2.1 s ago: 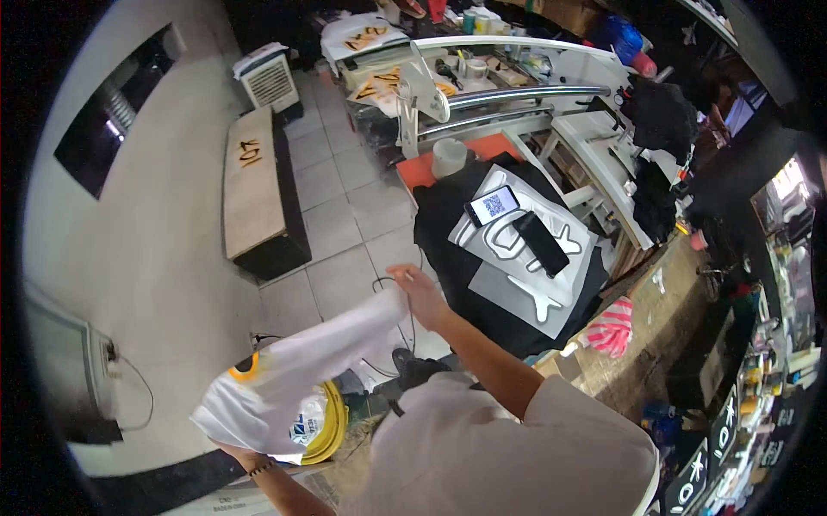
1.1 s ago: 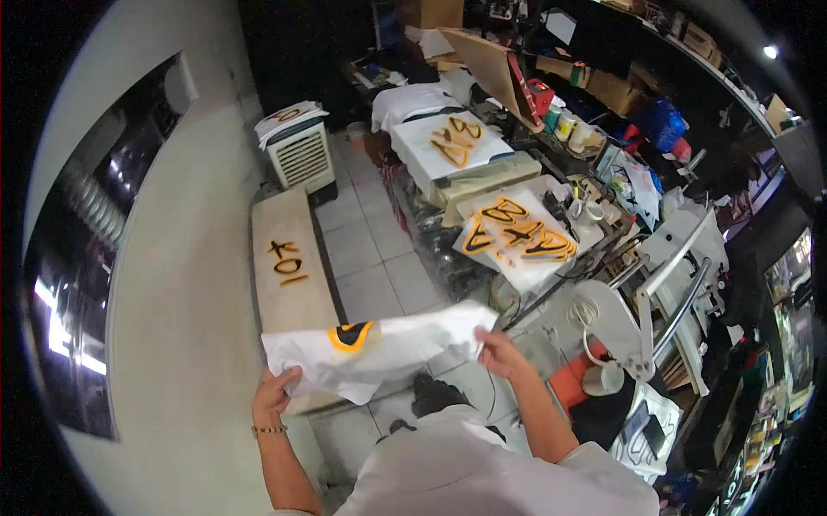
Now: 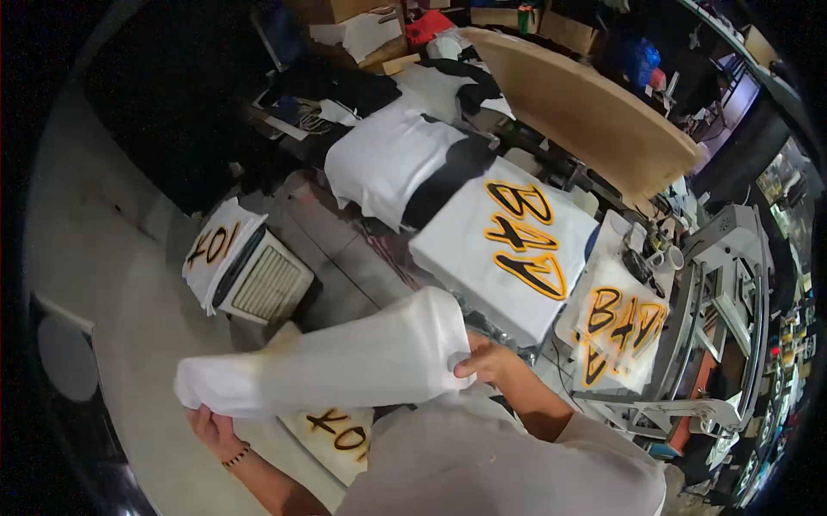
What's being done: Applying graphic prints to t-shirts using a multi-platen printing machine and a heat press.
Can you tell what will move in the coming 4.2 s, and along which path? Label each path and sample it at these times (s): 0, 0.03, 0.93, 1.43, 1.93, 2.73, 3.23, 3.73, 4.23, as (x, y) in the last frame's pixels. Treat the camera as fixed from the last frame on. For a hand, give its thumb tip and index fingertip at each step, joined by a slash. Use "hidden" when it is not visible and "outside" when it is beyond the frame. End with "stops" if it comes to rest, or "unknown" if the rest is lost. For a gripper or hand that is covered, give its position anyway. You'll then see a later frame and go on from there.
white shirt with BAD print: (329, 364) (324, 354) (389, 123) (396, 186) (401, 193) (408, 179) (410, 180) (407, 164) (411, 181)
left hand: (206, 411)/(197, 381) (200, 394)/(190, 363) (303, 104)/(318, 112) (305, 178)/(315, 191) (310, 201)/(309, 207) (401, 123)/(402, 116) (409, 125)/(407, 120) (401, 105)/(398, 103) (408, 119)/(405, 117)
right hand: (457, 377)/(430, 332) (450, 368)/(422, 322) (457, 136)/(462, 141) (442, 253)/(445, 263) (433, 264)/(437, 270) (487, 179)/(498, 184) (495, 181)/(503, 184) (495, 159)/(500, 160) (486, 175)/(503, 176)

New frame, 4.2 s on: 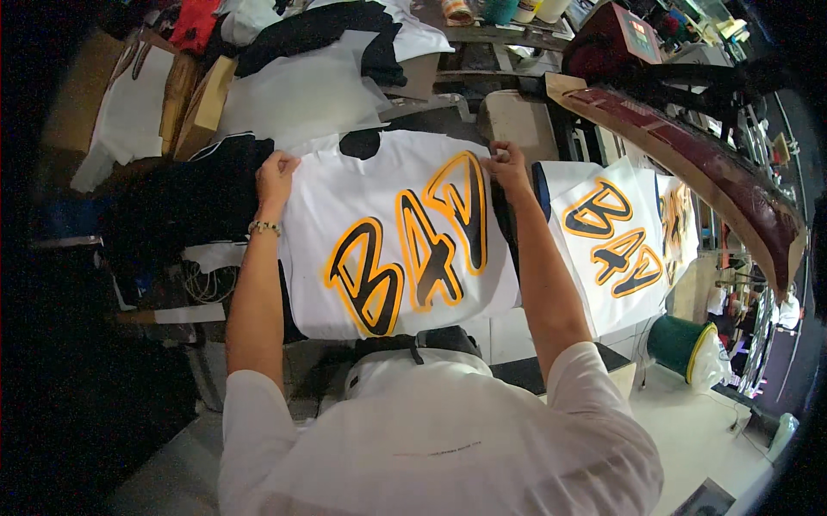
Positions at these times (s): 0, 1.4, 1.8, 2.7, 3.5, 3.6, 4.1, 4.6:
left hand: (299, 160)/(289, 159) (305, 194)/(299, 179) (338, 209)/(330, 185) (333, 206)/(326, 183) (355, 214)/(342, 190) (380, 230)/(363, 203) (413, 251)/(390, 222) (415, 253)/(392, 226)
right hand: (476, 157)/(488, 140) (486, 176)/(491, 162) (484, 162)/(488, 145) (476, 174)/(481, 163) (577, 280)/(597, 256) (574, 279)/(593, 253) (565, 276)/(585, 246) (568, 276)/(587, 248)

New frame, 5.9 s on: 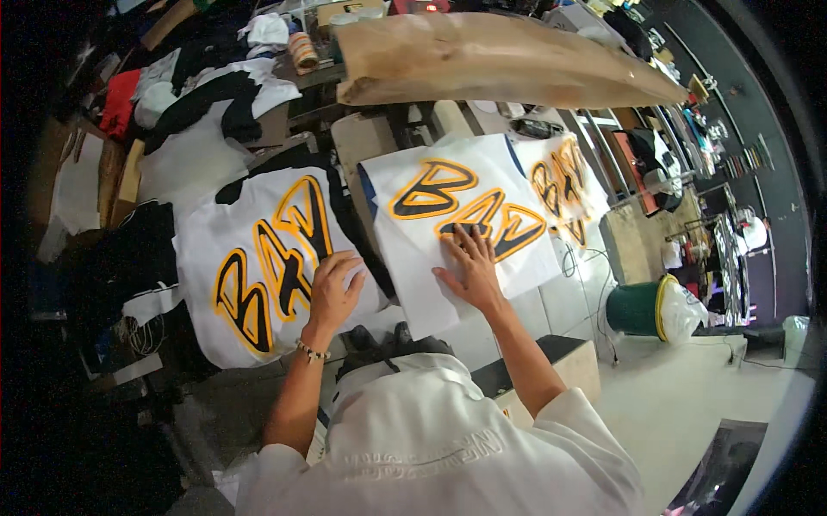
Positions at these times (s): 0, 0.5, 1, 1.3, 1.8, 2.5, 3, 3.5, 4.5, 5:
left hand: (360, 271)/(356, 257) (389, 235)/(375, 213) (406, 266)/(389, 254) (412, 257)/(383, 238) (405, 242)/(382, 234) (402, 262)/(392, 247) (413, 260)/(403, 247) (419, 261)/(408, 247) (449, 245)/(439, 227) (450, 245)/(437, 221)
right hand: (439, 268)/(446, 235) (495, 288)/(473, 280) (523, 254)/(511, 256) (526, 249)/(518, 246) (525, 248)/(518, 247) (515, 240)/(509, 226) (472, 231)/(481, 191) stops

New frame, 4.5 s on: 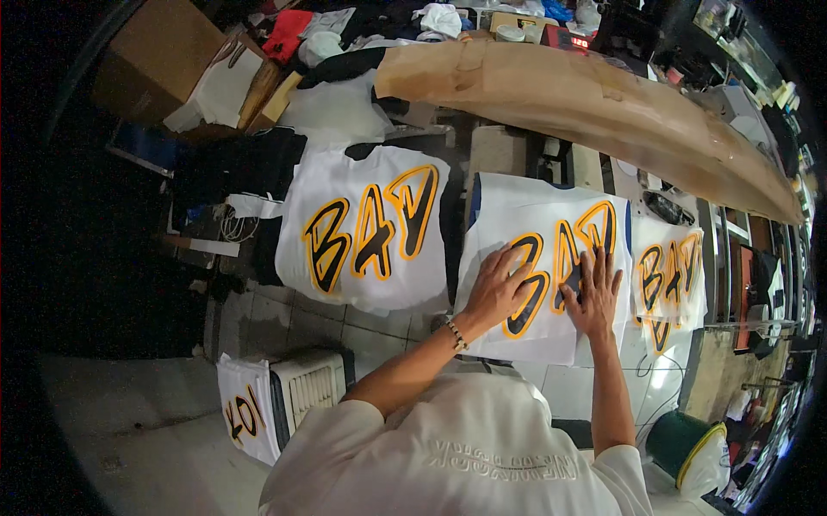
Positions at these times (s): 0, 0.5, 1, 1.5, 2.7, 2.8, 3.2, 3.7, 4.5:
left hand: (530, 283)/(528, 262) (532, 284)/(530, 257) (536, 284)/(531, 256) (536, 284)/(533, 255) (450, 217)/(439, 190) (451, 217)/(440, 191) (451, 217)/(442, 192) (453, 219)/(444, 191) (537, 275)/(537, 245)

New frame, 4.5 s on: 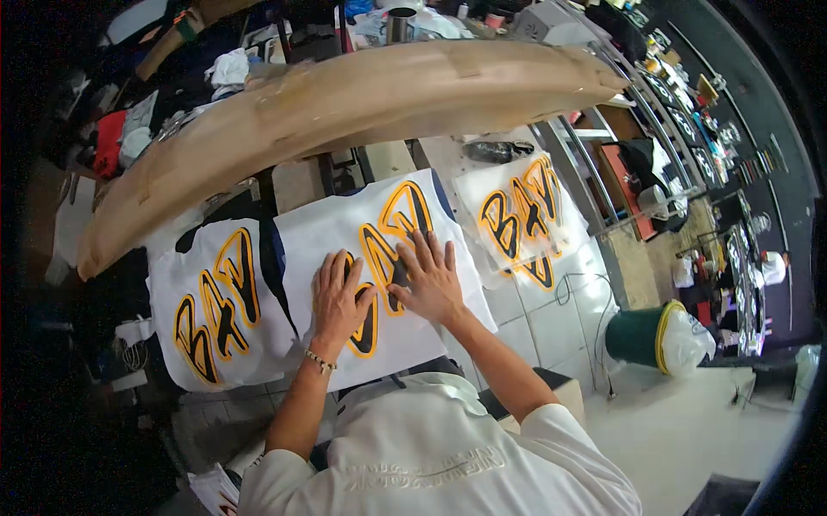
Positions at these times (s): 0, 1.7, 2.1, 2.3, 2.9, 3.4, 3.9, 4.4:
left hand: (372, 286)/(357, 258) (311, 358)/(313, 360) (317, 368)/(314, 379) (317, 369)/(314, 378) (314, 377)/(311, 381) (316, 383)/(314, 387) (325, 383)/(318, 384) (328, 387)/(320, 388)
right hand: (394, 285)/(401, 243) (483, 312)/(484, 312) (486, 312)/(494, 320) (486, 314)/(495, 322) (491, 318)/(499, 323) (493, 323)/(500, 327) (492, 328)/(501, 324) (497, 331)/(505, 325)

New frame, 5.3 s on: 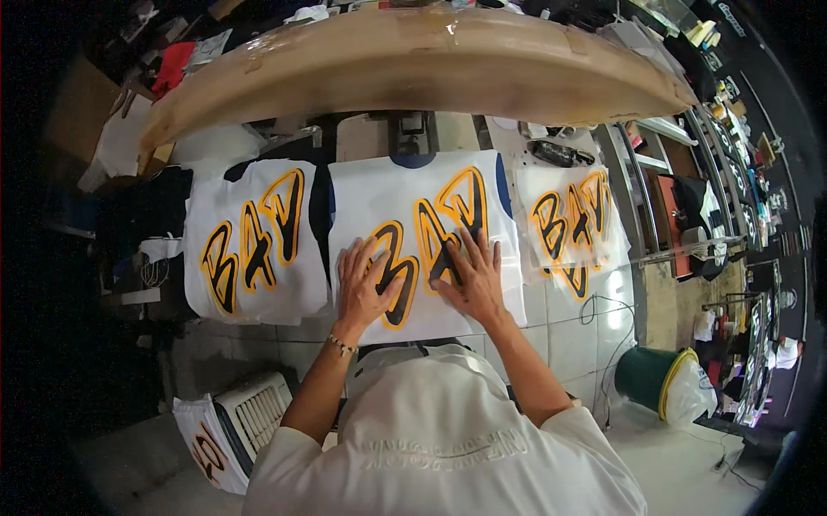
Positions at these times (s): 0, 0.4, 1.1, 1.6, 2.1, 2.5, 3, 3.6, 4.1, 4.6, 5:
left hand: (398, 276)/(386, 251) (398, 277)/(386, 250) (403, 261)/(388, 242) (405, 263)/(389, 229) (417, 261)/(412, 228) (436, 261)/(437, 236) (437, 247)/(433, 219) (433, 243)/(429, 213) (432, 244)/(429, 214) (418, 271)/(410, 241) (403, 281)/(383, 253)
right hand: (434, 281)/(451, 239) (435, 281)/(452, 239) (438, 274)/(453, 233) (441, 276)/(450, 234) (440, 279)/(451, 233) (440, 276)/(450, 234) (429, 277)/(449, 235) (444, 279)/(463, 241) (443, 281)/(463, 242) (451, 279)/(470, 240) (454, 281)/(474, 241)

